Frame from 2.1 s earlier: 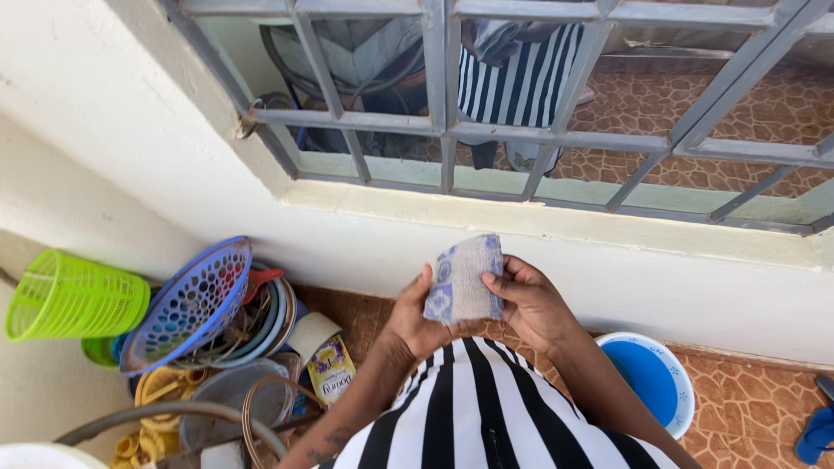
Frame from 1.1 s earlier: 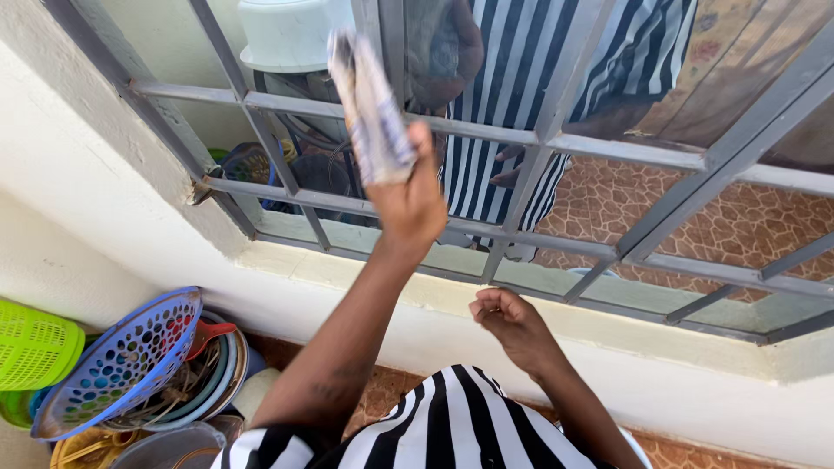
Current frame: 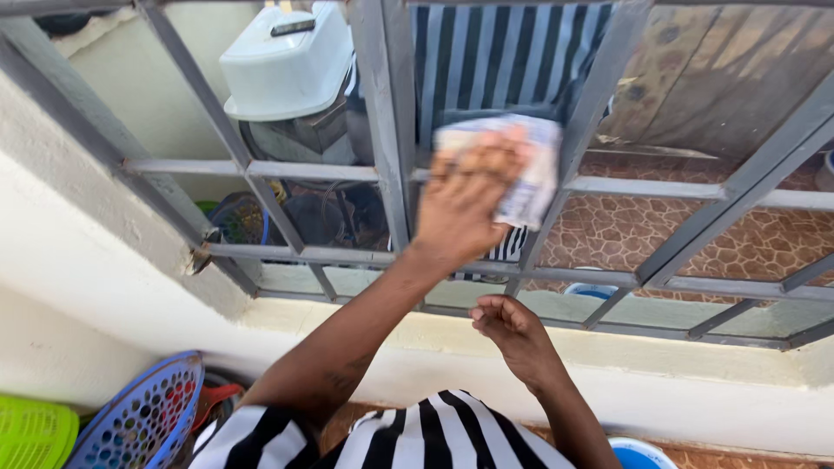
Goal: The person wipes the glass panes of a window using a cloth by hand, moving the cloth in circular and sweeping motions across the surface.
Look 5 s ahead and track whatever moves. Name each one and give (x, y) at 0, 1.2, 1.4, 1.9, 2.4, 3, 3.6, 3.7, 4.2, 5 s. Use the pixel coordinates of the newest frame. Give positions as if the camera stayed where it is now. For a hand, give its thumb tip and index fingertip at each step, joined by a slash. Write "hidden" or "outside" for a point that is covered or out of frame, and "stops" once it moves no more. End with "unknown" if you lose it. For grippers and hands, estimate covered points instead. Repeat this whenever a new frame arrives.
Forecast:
blue and white patterned cloth: (506, 167) (471, 175) (573, 197) (540, 201) (454, 129) (466, 70) (470, 119) (447, 58) (460, 28) (428, 168)
left hand: (528, 204)/(522, 140) (495, 212)/(478, 156) (579, 240)/(587, 182) (548, 237)/(558, 181) (480, 164)/(452, 106) (515, 104)/(467, 31) (507, 156)/(483, 86) (489, 103)/(447, 30) (513, 47)/outside (456, 174)/(419, 118)
right hand: (478, 319)/(476, 306) (479, 321)/(477, 313) (468, 328)/(465, 321) (461, 327)/(458, 320) (473, 328)/(470, 315) (471, 338)/(466, 324) (489, 340)/(485, 329) (489, 339)/(486, 326) (470, 332)/(466, 321) (463, 341)/(460, 329)

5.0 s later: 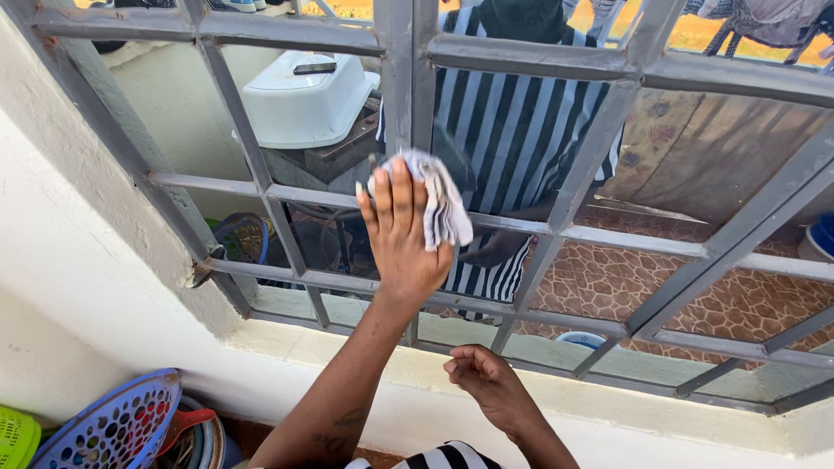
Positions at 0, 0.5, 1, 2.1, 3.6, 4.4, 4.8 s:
blue and white patterned cloth: (425, 198) (421, 204) (507, 159) (476, 302) (447, 267) (444, 242) (461, 241)
left hand: (451, 205)/(419, 153) (444, 228)/(427, 177) (531, 198)/(519, 139) (483, 294)/(492, 281) (399, 302)/(400, 292) (393, 306)/(396, 292) (397, 310)/(398, 300)
right hand: (451, 369)/(449, 357) (440, 360)/(437, 349) (434, 357)/(433, 347) (506, 322)/(500, 305) (412, 294)/(435, 258) (414, 262)/(432, 237) (419, 258)/(448, 233)

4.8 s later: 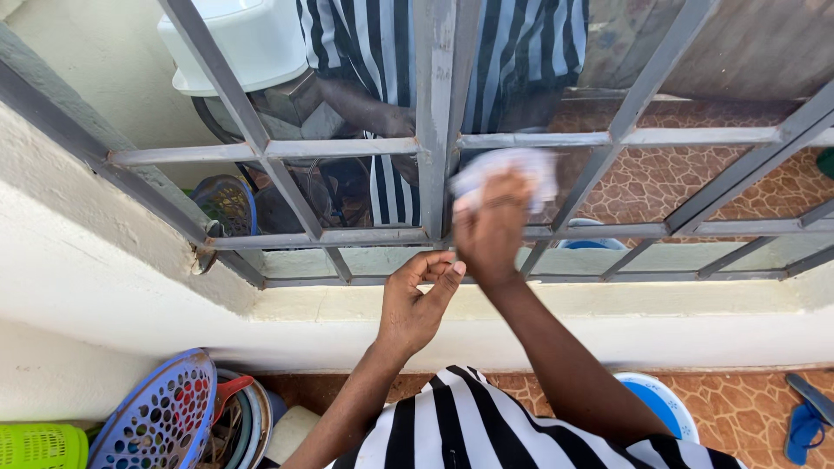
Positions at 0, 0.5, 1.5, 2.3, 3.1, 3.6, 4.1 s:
blue and white patterned cloth: (506, 180) (550, 172) (542, 234) (617, 168) (571, 196) (602, 169) (609, 200)
left hand: (461, 267)/(451, 256) (460, 269)/(454, 259) (453, 260)/(444, 250) (492, 273)/(479, 264) (536, 271)/(522, 259) (526, 269)/(511, 261) (528, 271)/(512, 261)
right hand: (462, 207)/(489, 174) (492, 199)/(542, 171) (515, 249)/(531, 227) (567, 191)/(625, 165) (536, 222)/(566, 192) (560, 195)/(611, 163) (570, 219)/(609, 197)

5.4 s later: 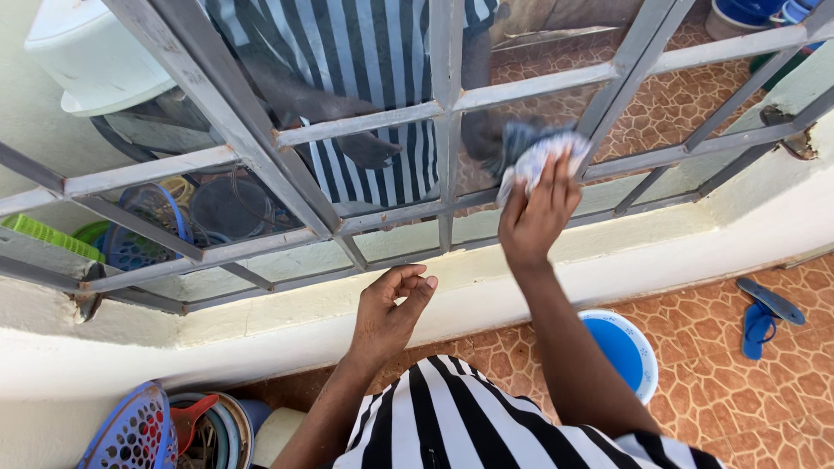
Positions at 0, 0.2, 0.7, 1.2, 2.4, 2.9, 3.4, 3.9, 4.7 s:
blue and white patterned cloth: (543, 163) (561, 124) (597, 67) (520, 106) (493, 4) (518, 1) (597, 76) (610, 58) outside
right hand: (522, 178)/(552, 153) (536, 143)/(571, 116) (552, 92)/(587, 54) (481, 145)/(504, 99) (454, 70)/outside (468, 58)/outside (548, 96)/(616, 41) (551, 93)/(610, 40) (471, 20)/outside

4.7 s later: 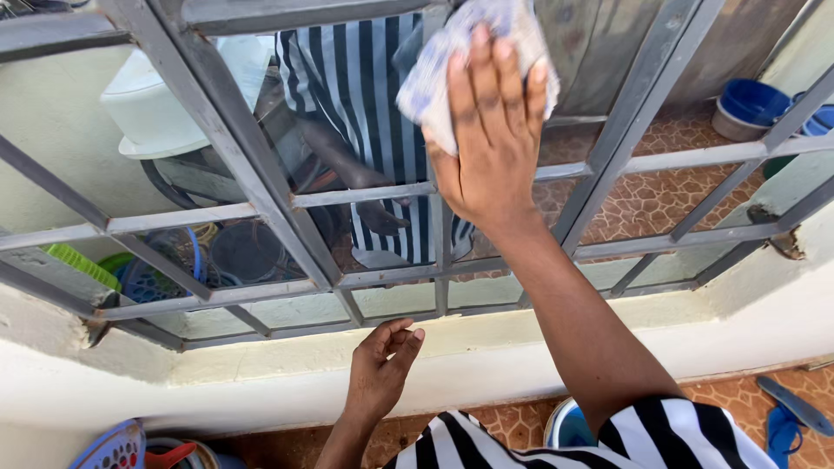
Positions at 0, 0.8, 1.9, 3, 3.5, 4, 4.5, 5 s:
blue and white patterned cloth: (477, 68) (480, 83) (467, 113) (424, 363) (426, 366) (399, 345) (311, 102) (307, 103)
left hand: (418, 333)/(411, 322) (424, 332)/(416, 324) (371, 383)/(367, 375) (409, 348)/(435, 342) (398, 358)/(428, 346) (405, 342)/(417, 329) (393, 111)/(291, 62) (388, 115)/(289, 75)
right hand: (454, 113)/(497, 46) (443, 132)/(479, 74) (419, 152)/(465, 102) (429, 351)/(420, 330) (438, 339)/(428, 332) (441, 337)/(440, 307) (426, 328)/(419, 317) (475, 266)/(474, 243)

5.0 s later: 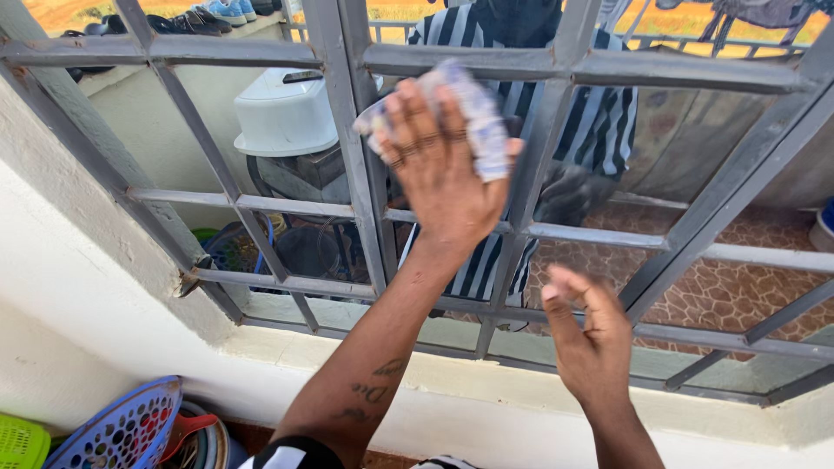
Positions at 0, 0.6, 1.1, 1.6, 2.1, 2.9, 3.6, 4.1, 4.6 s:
blue and white patterned cloth: (440, 120) (498, 143) (447, 187) (439, 191) (514, 179) (442, 133) (498, 130) (502, 191) (370, 172)
left hand: (504, 142)/(434, 96) (540, 173)/(526, 105) (490, 207)/(459, 149) (483, 216)/(462, 172) (536, 212)/(539, 160) (468, 165)/(439, 113) (515, 174)/(504, 113) (513, 225)/(515, 171) (410, 190)/(365, 146)
right hand: (548, 296)/(551, 274) (525, 204)/(576, 162) (526, 209)/(577, 168) (529, 208)/(581, 170) (530, 213)/(584, 175) (532, 210)/(582, 173) (540, 206)/(591, 170) (542, 207)/(588, 169) (535, 210)/(583, 170)

